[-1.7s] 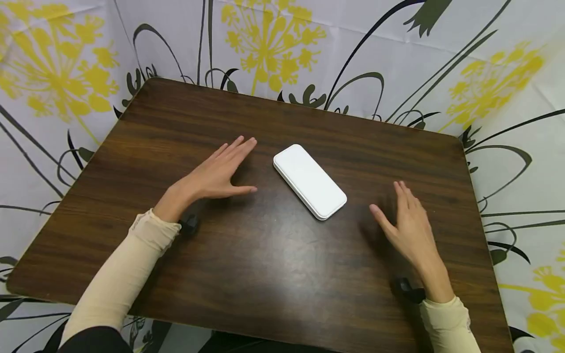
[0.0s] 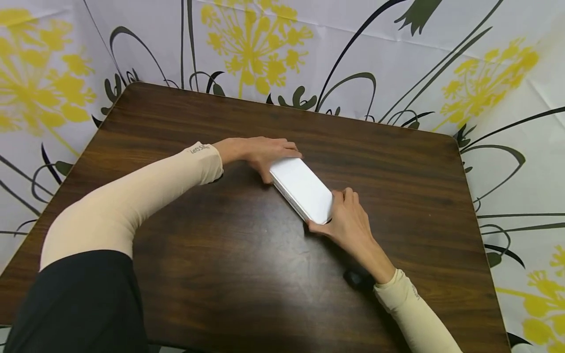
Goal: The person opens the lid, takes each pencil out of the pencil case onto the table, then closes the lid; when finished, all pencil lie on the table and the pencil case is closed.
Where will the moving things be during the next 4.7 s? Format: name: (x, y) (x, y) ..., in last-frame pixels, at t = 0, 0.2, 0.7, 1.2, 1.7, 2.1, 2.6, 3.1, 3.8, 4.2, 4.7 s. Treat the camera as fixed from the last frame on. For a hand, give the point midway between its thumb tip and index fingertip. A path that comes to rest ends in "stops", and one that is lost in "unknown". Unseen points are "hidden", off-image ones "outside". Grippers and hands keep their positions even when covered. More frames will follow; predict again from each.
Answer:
white pencil case lid: (302, 189) (302, 185) (305, 184) (305, 182) (326, 164) stops
right hand: (309, 210) (311, 208) (310, 222) (315, 218) (350, 186) (354, 182) (358, 179) (320, 197) (316, 206) stops

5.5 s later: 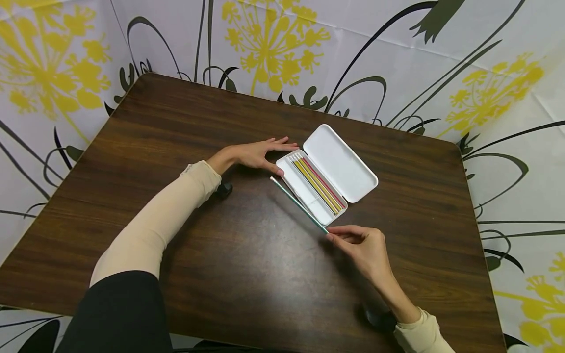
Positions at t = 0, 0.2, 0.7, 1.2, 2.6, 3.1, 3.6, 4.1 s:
green pencil: (300, 206) (295, 213) (293, 218) (293, 220) (298, 217) stops
right hand: (318, 233) (313, 239) (310, 241) (312, 240) (332, 191) (323, 201) stops

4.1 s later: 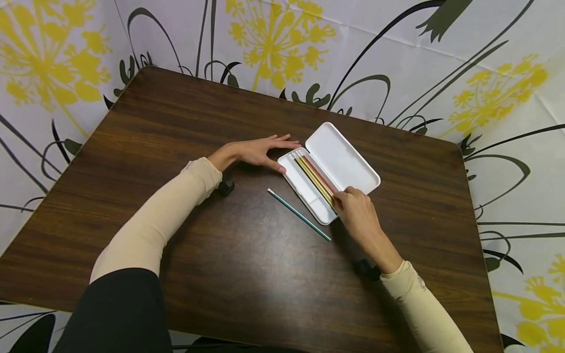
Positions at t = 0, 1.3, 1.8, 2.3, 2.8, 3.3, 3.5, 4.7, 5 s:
yellow pencil: hidden (318, 177) (320, 175) (326, 173) (317, 180) (293, 209) (293, 210) (294, 216) (296, 219)
right hand: (325, 202) (325, 196) (324, 192) (335, 194) (333, 206) (313, 231) (313, 231) (310, 232) (325, 204)

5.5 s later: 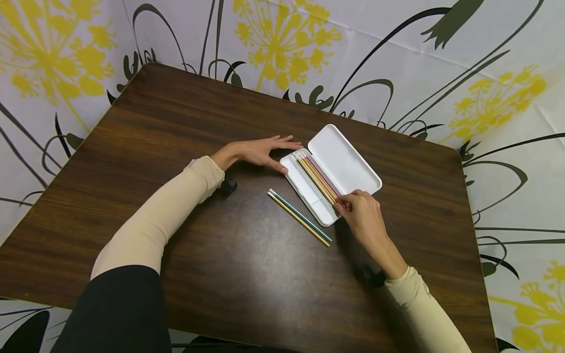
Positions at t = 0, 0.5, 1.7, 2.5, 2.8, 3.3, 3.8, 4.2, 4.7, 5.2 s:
yellow pencil: hidden (317, 181) (321, 179) (305, 202) (304, 206) (302, 210) (303, 211) stops
right hand: (324, 203) (323, 205) (332, 199) (326, 224) (323, 226) (316, 231) (318, 230) (333, 207) (330, 199) (324, 204)

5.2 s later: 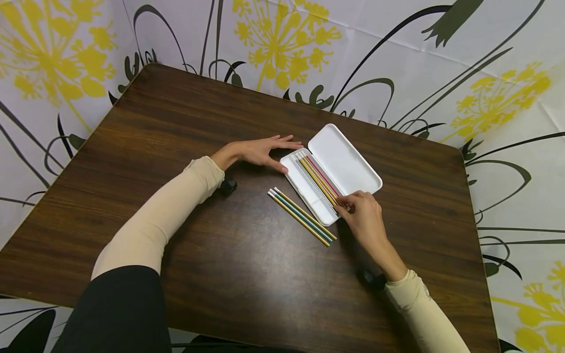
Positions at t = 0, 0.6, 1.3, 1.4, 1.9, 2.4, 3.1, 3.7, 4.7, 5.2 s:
yellow pencil: hidden (318, 182) (320, 181) (320, 181) (320, 177) (322, 174) (306, 203) (296, 221) (294, 225) (299, 220)
right hand: (324, 204) (323, 206) (327, 209) (327, 210) (329, 198) (338, 200) (328, 228) (316, 243) stops

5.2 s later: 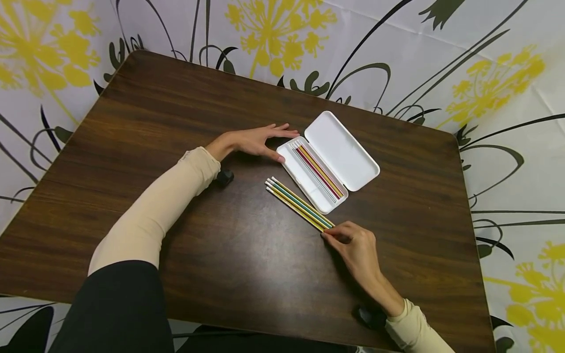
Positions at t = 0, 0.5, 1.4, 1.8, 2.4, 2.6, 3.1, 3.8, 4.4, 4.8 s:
yellow pencil: (321, 172) (321, 172) (321, 172) (320, 170) (319, 170) (319, 169) (323, 173) (297, 210) (297, 215) (298, 215)
right hand: (313, 234) (333, 203) (327, 195) (324, 196) (326, 194) (327, 192) (337, 202) (322, 234) (318, 240) (322, 233)

